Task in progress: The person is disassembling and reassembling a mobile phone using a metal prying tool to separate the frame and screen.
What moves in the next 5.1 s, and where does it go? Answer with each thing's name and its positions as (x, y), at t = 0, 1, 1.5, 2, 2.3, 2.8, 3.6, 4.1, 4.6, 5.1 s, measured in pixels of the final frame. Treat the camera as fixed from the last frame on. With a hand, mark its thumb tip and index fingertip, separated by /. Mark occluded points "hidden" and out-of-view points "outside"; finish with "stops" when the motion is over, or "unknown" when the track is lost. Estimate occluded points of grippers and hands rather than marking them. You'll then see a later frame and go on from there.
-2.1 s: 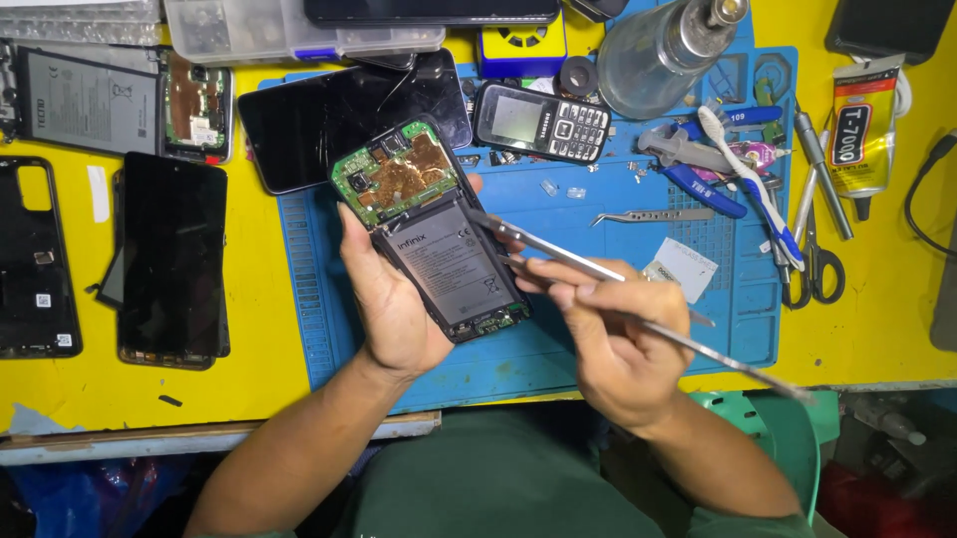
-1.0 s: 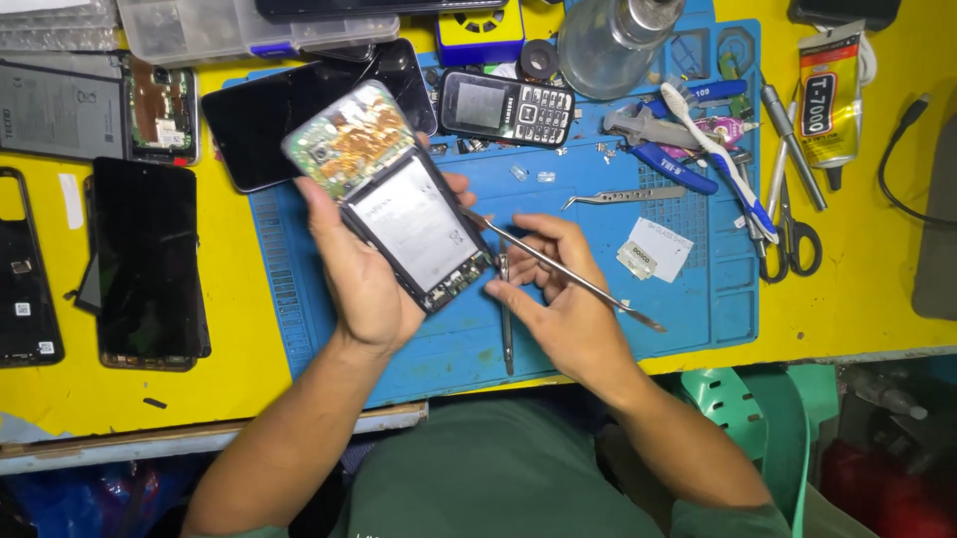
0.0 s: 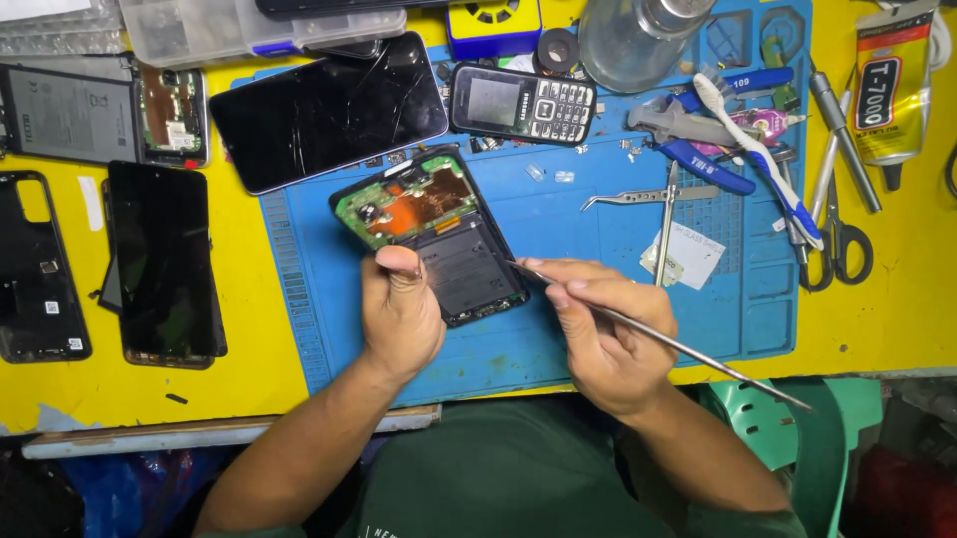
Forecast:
opened smartphone with exposed battery: (429, 236) (415, 255) (411, 259) (411, 260) (413, 264) (408, 265) (412, 271) (433, 272) (440, 282) (440, 286)
long metal prying tool: (658, 336) (592, 406) (568, 403) (569, 393) (534, 414) (552, 409) (628, 341) (668, 273) (653, 229) (650, 241)
left hand: (388, 254)/(416, 240) (447, 243)/(345, 208) (452, 245)/(347, 214) (450, 246)/(343, 222) (451, 246)/(341, 226) (405, 267)/(336, 226) (433, 268)/(346, 234) (470, 276)/(369, 230) (470, 289)/(374, 240) (463, 291)/(372, 247)
right hand: (555, 294)/(568, 288) (519, 330)/(535, 336) (500, 330)/(514, 336) (505, 322)/(516, 330) (484, 329)/(496, 338) (490, 326)/(500, 339) (500, 301)/(536, 305) (536, 283)/(545, 282) (535, 265)/(549, 275) (523, 281)/(538, 282)

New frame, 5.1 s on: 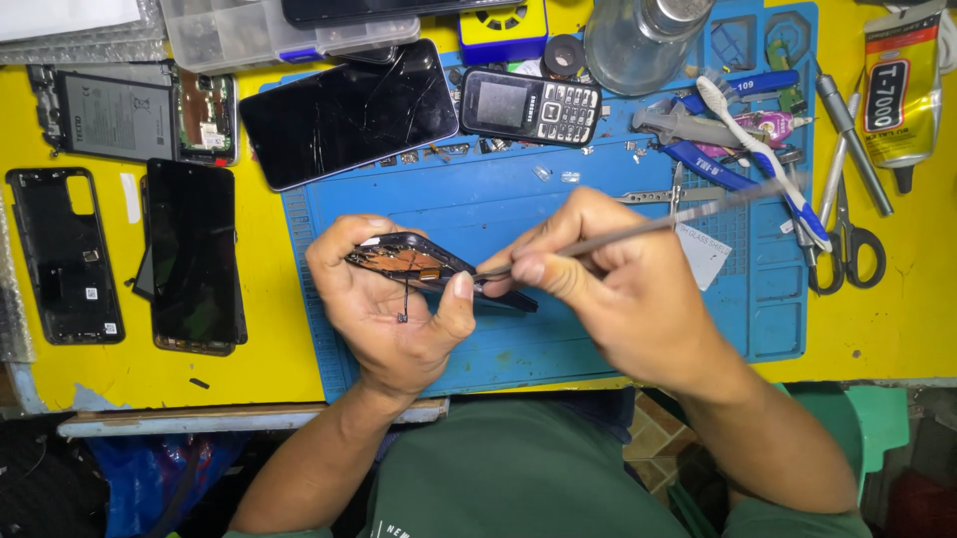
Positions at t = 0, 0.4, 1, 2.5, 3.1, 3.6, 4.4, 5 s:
opened smartphone with exposed battery: (441, 272) (425, 272) (428, 273) (427, 296) (427, 291) (435, 303) (416, 292) (412, 306)
long metal prying tool: (640, 229) (649, 388) (604, 395) (641, 286) (636, 319) (633, 284) (614, 393) (629, 322)
left hand: (464, 277)/(379, 233) (451, 278)/(361, 238) (443, 280)/(348, 244) (446, 306)/(364, 268) (463, 299)/(351, 240) (464, 317)/(369, 264) (433, 294)/(332, 259) (435, 314)/(332, 278)
right hand: (517, 265)/(533, 268) (552, 362)/(562, 332) (528, 362)/(542, 338) (534, 297)/(539, 304) (538, 315)/(537, 312) (534, 298)/(536, 305) (535, 369)/(549, 346) (538, 321)/(540, 318)

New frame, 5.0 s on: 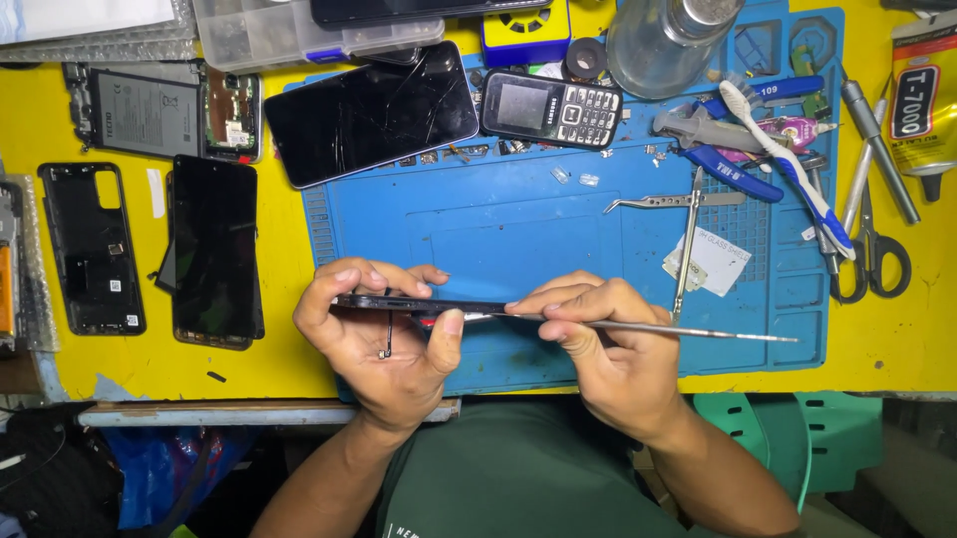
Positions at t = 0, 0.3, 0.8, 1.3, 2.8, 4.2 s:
opened smartphone with exposed battery: (429, 306) (430, 309) (436, 306) (429, 309) (415, 286) (412, 303)
long metal prying tool: (646, 327) (647, 309) (646, 361) (612, 411) (633, 358) (622, 327)
left hand: (451, 315)/(351, 277) (456, 320)/(359, 277) (458, 313)/(356, 275) (456, 312)/(353, 280) (445, 291)/(344, 257) (448, 308)/(341, 274)
right hand: (554, 324)/(556, 321) (552, 313)/(556, 318) (566, 343)/(563, 335) (528, 376)/(540, 357) (537, 337)/(550, 323) (507, 318)/(513, 320)

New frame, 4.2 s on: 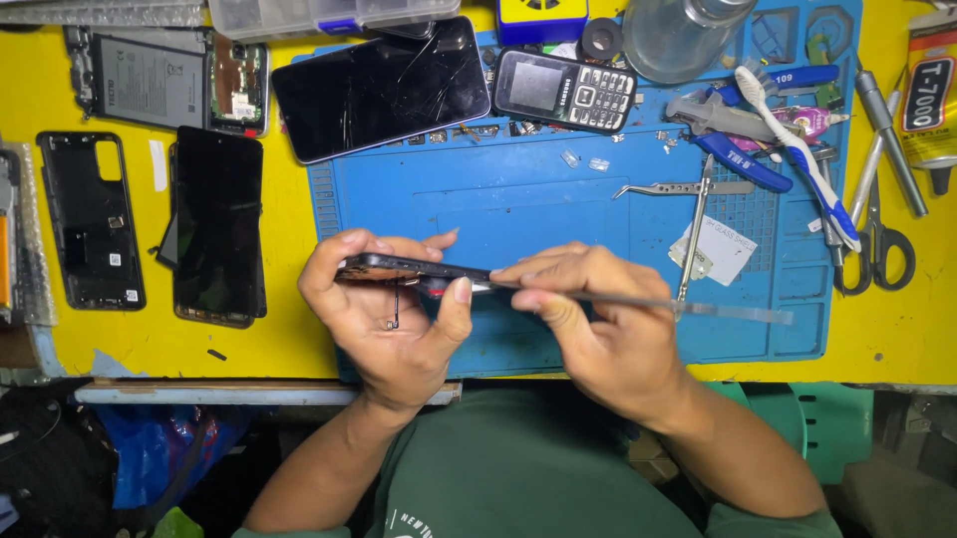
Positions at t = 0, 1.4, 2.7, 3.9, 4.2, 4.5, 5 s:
opened smartphone with exposed battery: (426, 275) (418, 284) (421, 276) (414, 285) (415, 289) (420, 292) (406, 273)
long metal prying tool: (640, 302) (648, 303) (645, 321) (638, 283) (637, 268) (638, 258) (630, 322)
left hand: (461, 282)/(356, 242) (444, 292)/(340, 257) (446, 281)/(340, 248) (441, 295)/(336, 260) (440, 301)/(341, 265) (444, 304)/(345, 264) (450, 277)/(273, 235)
right hand: (523, 291)/(528, 294) (546, 293)/(537, 304) (559, 306)/(563, 302) (538, 282)/(544, 293) (533, 275)/(540, 290) (536, 269)/(543, 285) (535, 297)/(540, 301)

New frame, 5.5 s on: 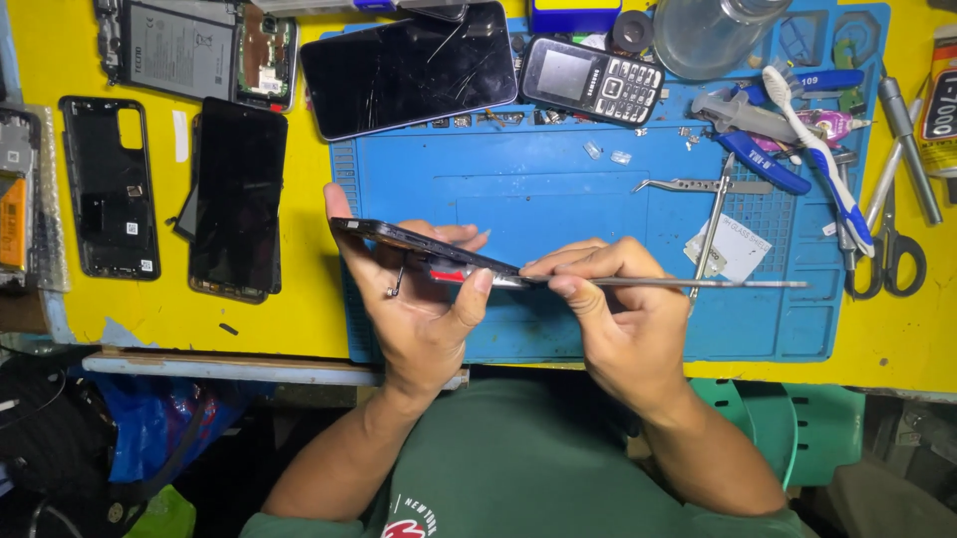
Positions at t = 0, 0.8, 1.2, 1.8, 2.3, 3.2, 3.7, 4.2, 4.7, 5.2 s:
opened smartphone with exposed battery: (431, 253) (436, 258) (442, 273) (419, 256) (426, 255) (425, 244) (424, 248) (424, 250) (420, 251) (428, 256)
long metal prying tool: (661, 282) (664, 269) (683, 391) outside outside (633, 358) (650, 335) (622, 355) (661, 279) (679, 322)
left hand: (483, 270)/(335, 196) (491, 272)/(339, 204) (490, 281)/(345, 211) (467, 269)/(335, 197) (467, 265)/(340, 200) (462, 246)/(337, 199) (460, 253)/(334, 204) (460, 251)/(338, 206) (459, 260)/(324, 203) (468, 263)/(335, 197)
right hand: (558, 274)/(565, 282) (566, 264)/(567, 282) (549, 345)/(564, 329) outside outside (556, 321)/(577, 307) (544, 296)/(573, 296) (541, 319)/(558, 303) (558, 266)/(579, 275) (584, 293)/(590, 294)

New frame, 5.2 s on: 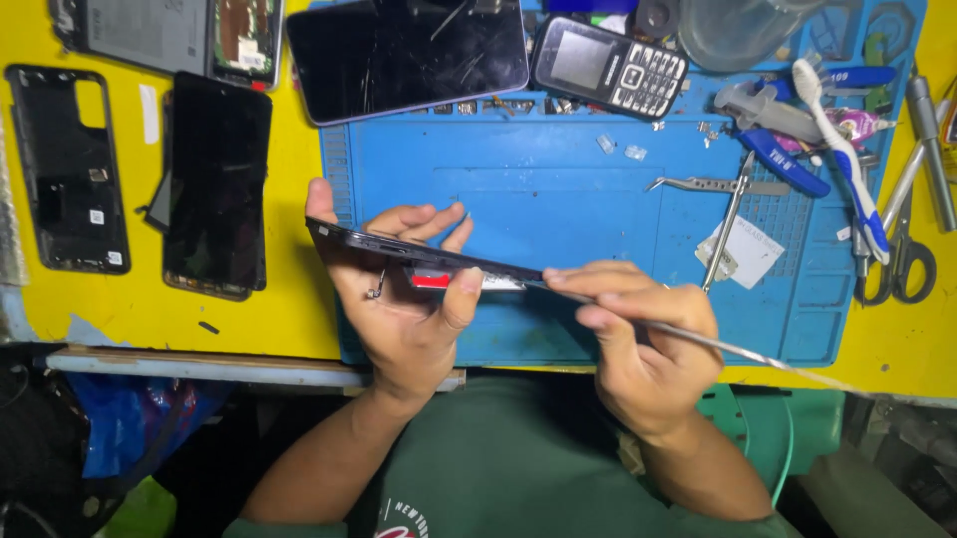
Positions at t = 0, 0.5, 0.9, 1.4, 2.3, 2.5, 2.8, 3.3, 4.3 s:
opened smartphone with exposed battery: (428, 259) (420, 261) (421, 265) (431, 252) (451, 244) (455, 250) (452, 251) (449, 233) (484, 365)
long metal prying tool: (700, 339) (649, 357) (657, 304) (667, 343) (656, 380) (672, 391) (645, 401) (671, 336) (600, 378)
left hand: (473, 268)/(325, 191) (480, 275)/(328, 196) (478, 280)/(317, 197) (488, 279)/(334, 180) (546, 288)/(372, 160) (549, 291)/(372, 161) (541, 317)/(371, 163) (534, 298)/(374, 156) (509, 396)/(549, 246)
right hand: (597, 303)/(604, 305) (532, 309)/(556, 308) (536, 281)/(558, 290) (542, 304)/(567, 306) (526, 327)/(549, 304) (530, 326)/(555, 313) (521, 333)/(563, 324) (541, 300)/(574, 303) (575, 360)/(562, 329)

